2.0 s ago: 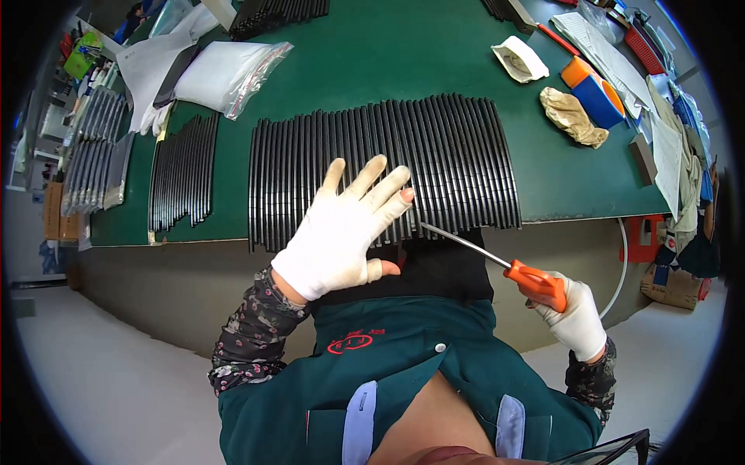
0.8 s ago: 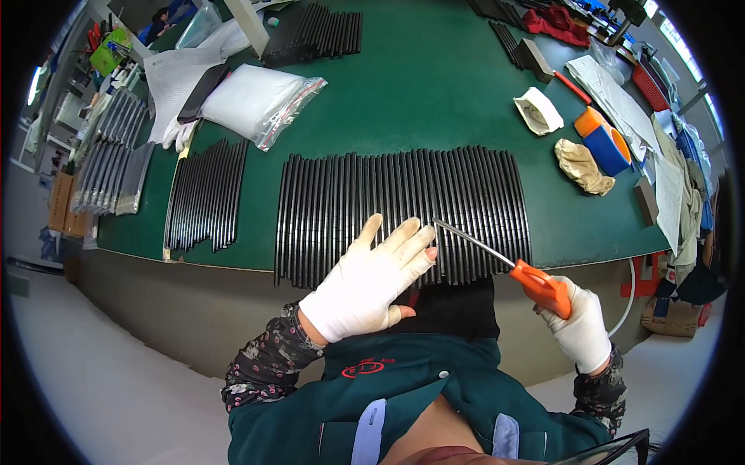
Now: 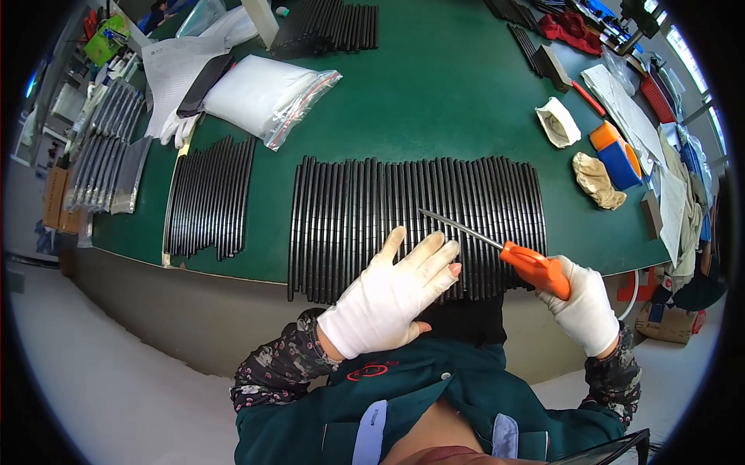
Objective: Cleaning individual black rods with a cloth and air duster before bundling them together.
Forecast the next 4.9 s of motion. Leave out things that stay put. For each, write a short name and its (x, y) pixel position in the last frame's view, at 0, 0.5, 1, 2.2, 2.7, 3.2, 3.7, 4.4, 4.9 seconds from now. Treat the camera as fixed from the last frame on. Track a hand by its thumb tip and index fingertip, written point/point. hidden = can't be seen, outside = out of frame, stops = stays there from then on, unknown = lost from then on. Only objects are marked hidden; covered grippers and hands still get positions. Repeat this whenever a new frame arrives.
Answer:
orange air blow gun: (532, 266) (539, 263) (551, 272) (554, 302) (603, 317) (566, 255) (578, 238) hidden hidden
left hand: (421, 327)/(455, 269) (424, 324)/(456, 269) (377, 311)/(371, 235) (330, 313)/(296, 213) (293, 266)/(279, 186) (267, 233)/(260, 173) (263, 226)/(254, 173) (280, 247)/(282, 199) (274, 243)/(260, 187)
right hand: (540, 293)/(545, 273) (542, 293)/(548, 273) (550, 305)/(547, 284) (538, 337)/(539, 315) (593, 316)/(585, 308) (559, 246)/(554, 245) (568, 222)/(564, 217) (532, 223)/(527, 215) (549, 247)/(557, 238)

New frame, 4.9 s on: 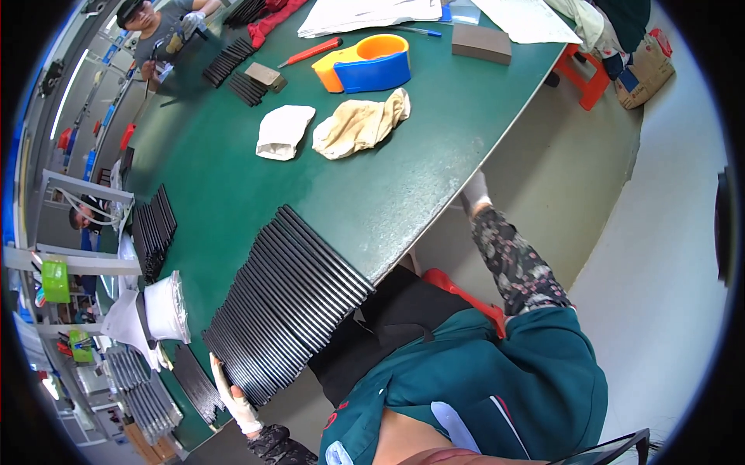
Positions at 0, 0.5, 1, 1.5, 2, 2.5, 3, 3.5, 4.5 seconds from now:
right hand: (450, 170)/(449, 156) (407, 263)/(395, 213) (367, 308)/(346, 249) (364, 325)/(338, 268) (368, 332)/(335, 281) (365, 338)/(329, 290) (364, 349)/(327, 301) (363, 359)/(317, 322) (353, 367)/(314, 331)

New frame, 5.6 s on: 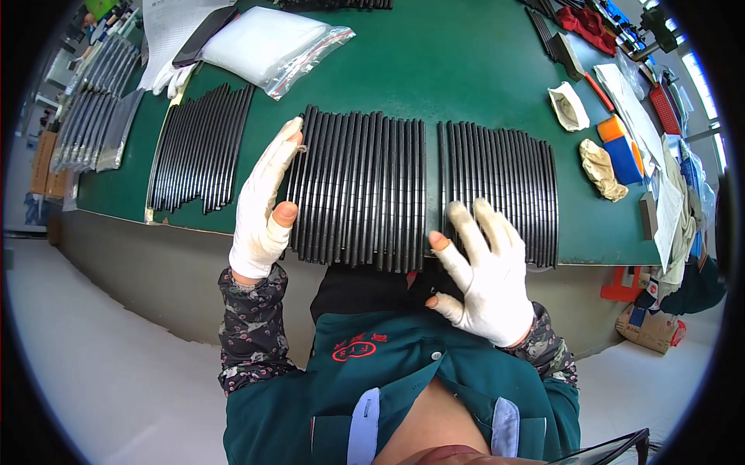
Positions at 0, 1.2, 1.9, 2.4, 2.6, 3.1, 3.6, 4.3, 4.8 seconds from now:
large row of black rods: (424, 195) (381, 197) (355, 198) (327, 202) (325, 202) (356, 198) (342, 199) (366, 193) (366, 193)
left hand: (297, 211)/(298, 132) (276, 214)/(289, 129) (262, 213)/(284, 125) (260, 220)/(284, 122) (257, 219)/(283, 123) unknown
right hand: (426, 304)/(439, 237) (401, 293)/(405, 227) (373, 290)/(370, 220) (359, 286)/(359, 214) (347, 287)/(340, 218) (341, 284)/(330, 215) (334, 280)/(341, 206) (398, 254)/(415, 193) (402, 255)/(415, 194)

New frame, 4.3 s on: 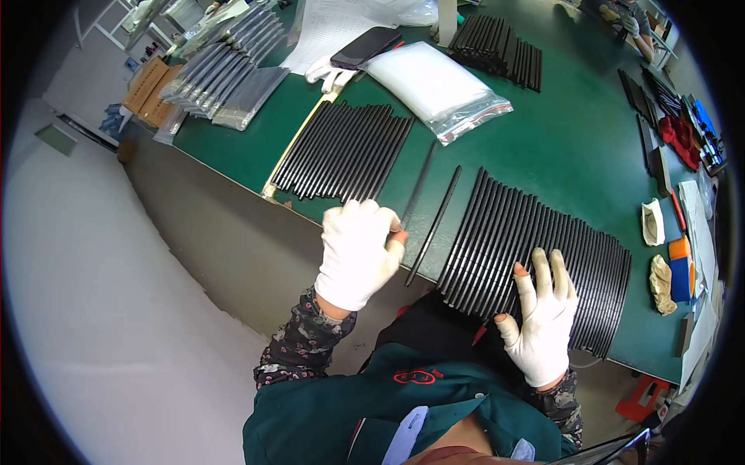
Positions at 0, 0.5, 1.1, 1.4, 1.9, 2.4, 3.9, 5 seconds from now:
large row of black rods: (533, 263) (533, 263) (533, 263) (533, 263) (533, 263) (533, 263) (571, 272) (612, 283)
left hand: (395, 235)/(391, 223) (385, 228)/(378, 214) (379, 219)/(368, 203) (358, 191)/(347, 183) (349, 185)/(339, 178) (430, 303)/(441, 210) (496, 364)/(555, 311) (538, 383)/(577, 335)
right hand: (495, 313)/(523, 266) (495, 315)/(523, 267) (495, 314)/(523, 267) (494, 313)/(522, 265) (494, 314)/(523, 268) (481, 337)/(514, 278) (580, 342)/(609, 296) (589, 291)/(610, 244)

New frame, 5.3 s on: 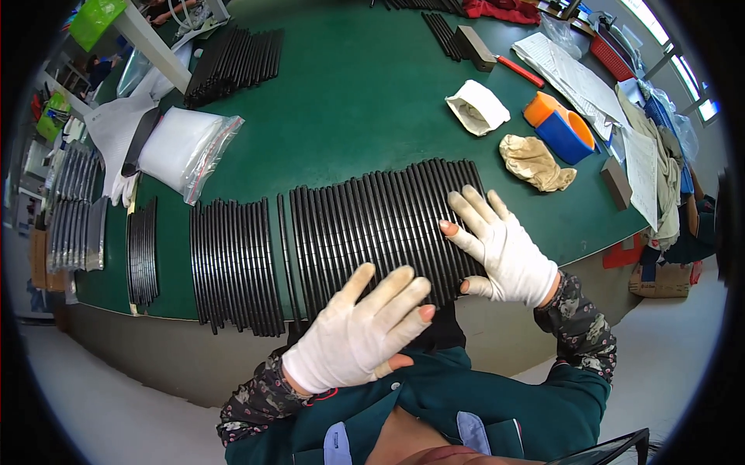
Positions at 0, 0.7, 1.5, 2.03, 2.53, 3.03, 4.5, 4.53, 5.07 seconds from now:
white cloth: (477, 108) (477, 108) (477, 108) (477, 108) (364, 249) (319, 213) (241, 303) (230, 276) (203, 260)
large row of black rods: (347, 246) (352, 245) (339, 250) (348, 252) (331, 250) (328, 246) (294, 251) (297, 250) (273, 261)
left hand: (424, 370)/(432, 306) (441, 351)/(470, 292) (431, 357)/(460, 304) (434, 346)/(471, 293) (405, 338)/(426, 310) (392, 342)/(419, 318) (238, 310)/(207, 265) (238, 310)/(207, 264) (208, 347)/(164, 270)
right hand: (455, 296)/(438, 220) (472, 302)/(450, 225) (401, 322)/(348, 287) (390, 198)/(371, 132) (397, 262)/(369, 244) (352, 259)/(304, 214) (284, 311)/(230, 297) (277, 289)/(224, 271) (242, 274)/(203, 253)

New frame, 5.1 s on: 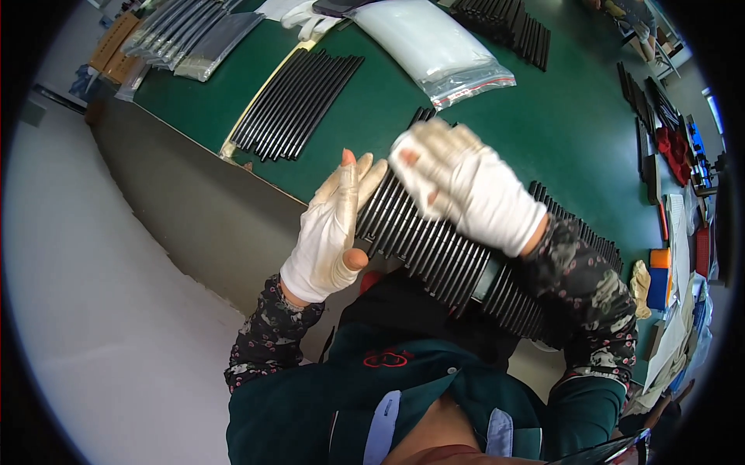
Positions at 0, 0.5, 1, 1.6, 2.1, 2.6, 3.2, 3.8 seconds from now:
white cloth: (413, 172) (405, 173) (392, 182) (433, 97) (373, 179) (407, 98) (462, 123) (404, 234)
left hand: (372, 276)/(348, 143) (335, 235)/(320, 131) (370, 214)/(318, 137) (410, 282)/(421, 196) (405, 273)/(397, 218) (411, 270)/(412, 213) (395, 218)/(408, 174) (405, 166)/(434, 145)
right hand: (425, 211)/(401, 161) (423, 202)/(392, 160) (406, 218)/(378, 175) (436, 114)/(414, 91) (389, 214)/(354, 180) (409, 119)/(409, 122) (463, 129)/(457, 148) (400, 256)/(384, 227)

